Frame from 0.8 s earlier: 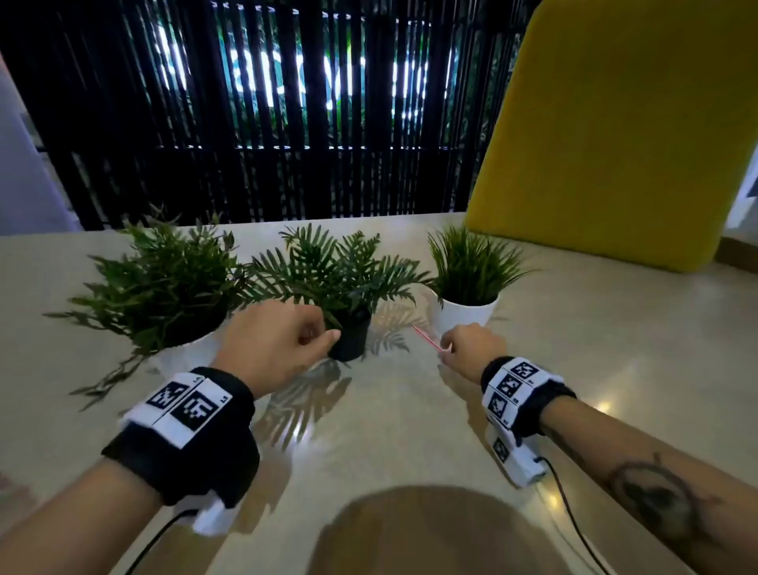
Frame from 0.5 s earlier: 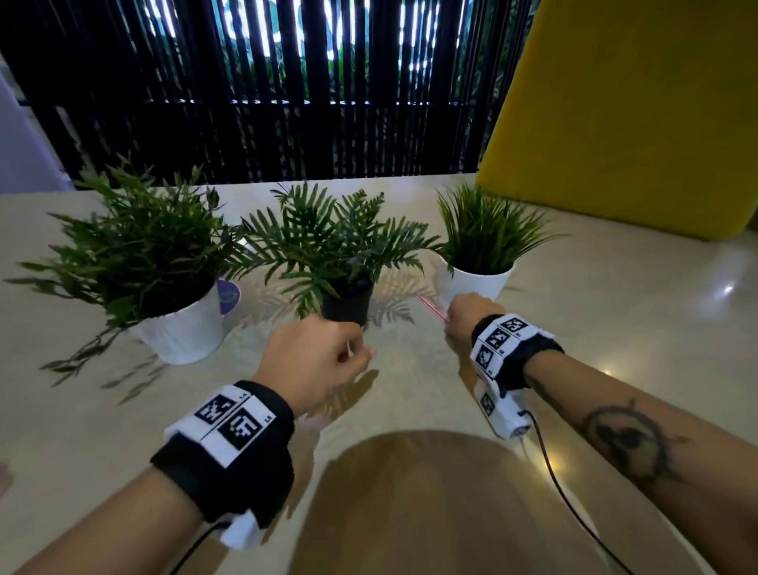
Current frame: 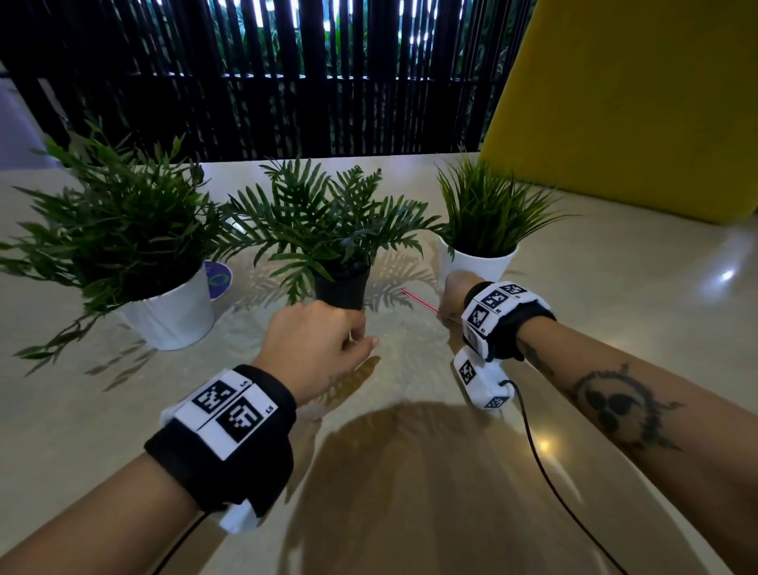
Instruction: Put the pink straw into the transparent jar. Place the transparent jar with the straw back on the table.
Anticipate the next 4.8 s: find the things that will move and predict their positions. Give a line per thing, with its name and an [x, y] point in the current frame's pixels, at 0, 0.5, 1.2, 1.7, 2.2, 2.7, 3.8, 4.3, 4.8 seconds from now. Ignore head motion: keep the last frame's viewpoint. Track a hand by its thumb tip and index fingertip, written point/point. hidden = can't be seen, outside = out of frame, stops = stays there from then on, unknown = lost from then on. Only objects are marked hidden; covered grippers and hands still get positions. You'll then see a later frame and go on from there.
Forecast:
pink straw: [435, 309] [431, 309] [356, 291] [170, 321] [9, 388] [29, 373] outside [63, 19] hidden
transparent jar of pink straws: hidden hidden outside outside outside outside [77, 308] [136, 281] [141, 277]
left hand: [383, 331]/[358, 335] [373, 318]/[350, 322] [290, 326]/[271, 324] outside/[24, 312] outside outside [142, 328]/[87, 258] [220, 297]/[129, 241] [224, 298]/[133, 240]
right hand: [442, 333]/[452, 315] [427, 312]/[438, 322] [360, 289]/[374, 319] [183, 315]/[176, 340] [26, 381]/[18, 411] [35, 369]/[42, 394] outside outside outside

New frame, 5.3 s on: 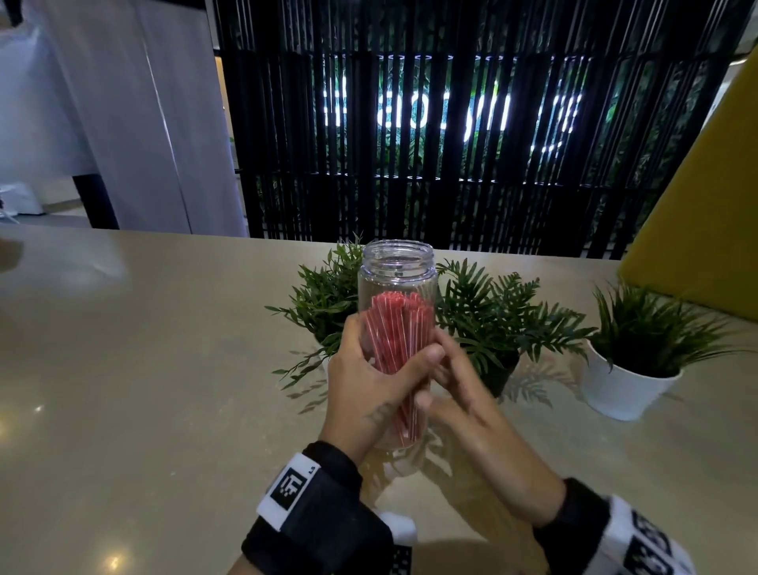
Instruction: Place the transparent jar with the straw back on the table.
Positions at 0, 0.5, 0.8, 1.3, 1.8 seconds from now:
transparent jar of pink straws: [398, 344] [429, 367] [421, 359] [414, 364] [414, 364]
left hand: [449, 359]/[406, 315] [422, 347]/[419, 322] [416, 357]/[403, 322] [408, 366]/[402, 338] [398, 348]/[386, 328]
right hand: [415, 386]/[432, 316] [430, 404]/[443, 340] [425, 389]/[428, 328] [421, 399]/[430, 344] [435, 385]/[431, 364]

